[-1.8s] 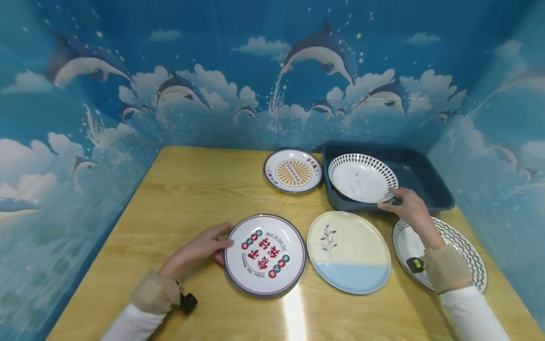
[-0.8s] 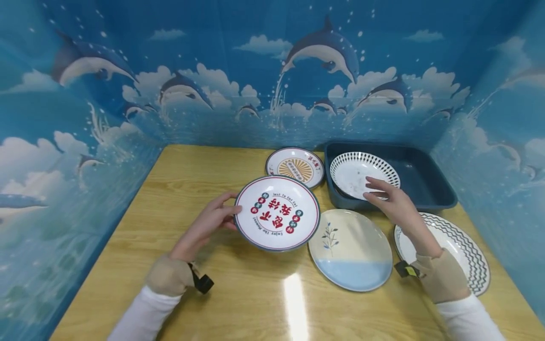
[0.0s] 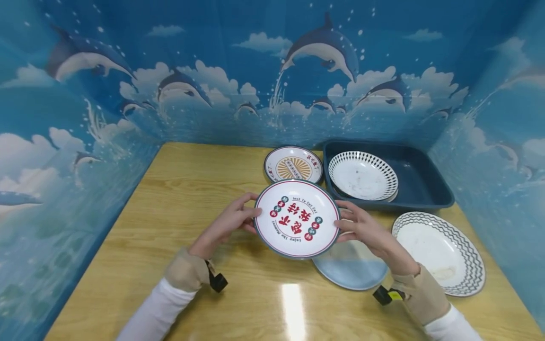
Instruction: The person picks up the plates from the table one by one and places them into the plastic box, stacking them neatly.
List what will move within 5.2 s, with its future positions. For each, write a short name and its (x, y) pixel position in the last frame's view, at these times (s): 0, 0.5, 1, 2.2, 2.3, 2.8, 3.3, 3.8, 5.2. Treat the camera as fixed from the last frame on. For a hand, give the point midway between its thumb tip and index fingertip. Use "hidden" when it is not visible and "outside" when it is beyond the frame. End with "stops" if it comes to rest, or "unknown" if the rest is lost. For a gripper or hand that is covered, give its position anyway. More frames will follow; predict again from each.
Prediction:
white plate with red characters and circles: (297, 219) (307, 206) (349, 168) (376, 175) (375, 175) (369, 175) stops
left hand: (262, 205) (271, 189) (303, 170) (332, 177) (332, 177) (332, 177) (332, 177) (329, 176) (268, 172)
right hand: (334, 211) (345, 202) (386, 174) (410, 182) (410, 182) (400, 182) (396, 182) (385, 188) (377, 202)

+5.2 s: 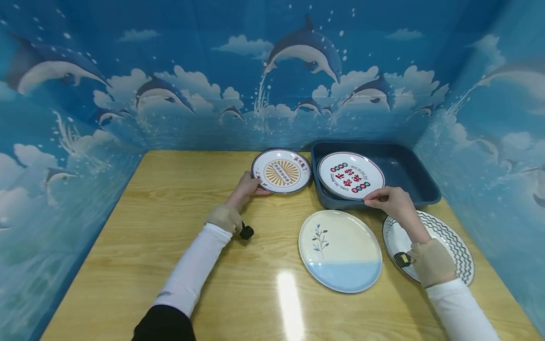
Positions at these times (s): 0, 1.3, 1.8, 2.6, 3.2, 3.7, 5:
white plate with orange sunburst: (282, 171) (278, 194) (282, 226) (293, 222) (321, 192) (354, 173) (359, 175)
left hand: (255, 176) (241, 192) (245, 218) (256, 211) (277, 176) (303, 181) (320, 179)
right hand: (365, 202) (329, 194) (319, 217) (331, 212) (363, 187) (392, 177) (394, 179)

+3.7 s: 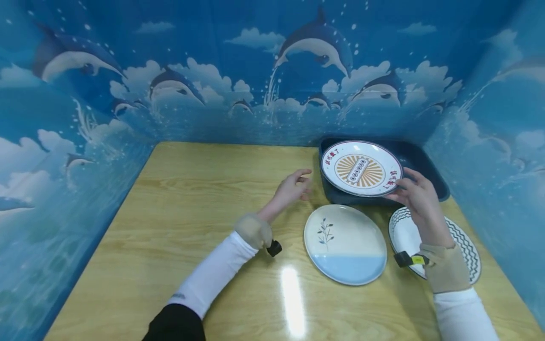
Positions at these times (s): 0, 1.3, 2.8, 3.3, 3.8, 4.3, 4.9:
cream and blue plate with leaf sprig: (346, 244) (346, 244) (346, 244) (347, 244) (345, 245) (339, 246) (311, 225)
left hand: (311, 175) (327, 174) (306, 210) (310, 225) (308, 224) (304, 230) (275, 216)
right hand: (401, 174) (402, 176) (389, 185) (390, 187) (391, 188) (390, 188) (388, 178)

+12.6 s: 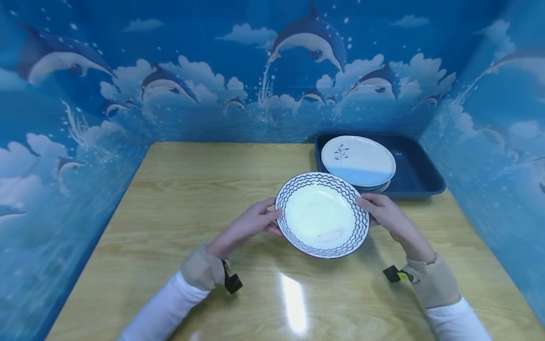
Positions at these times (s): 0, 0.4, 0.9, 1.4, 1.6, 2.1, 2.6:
deep white plate with black wavy rim: (322, 215) (321, 210) (334, 181) (350, 154) (357, 153) (361, 156) (366, 159)
left hand: (284, 207) (282, 202) (295, 178) (316, 154) (325, 154) (332, 156) (337, 156)
right hand: (353, 201) (354, 199) (384, 170) (406, 163) (406, 159) (400, 163) (400, 167)

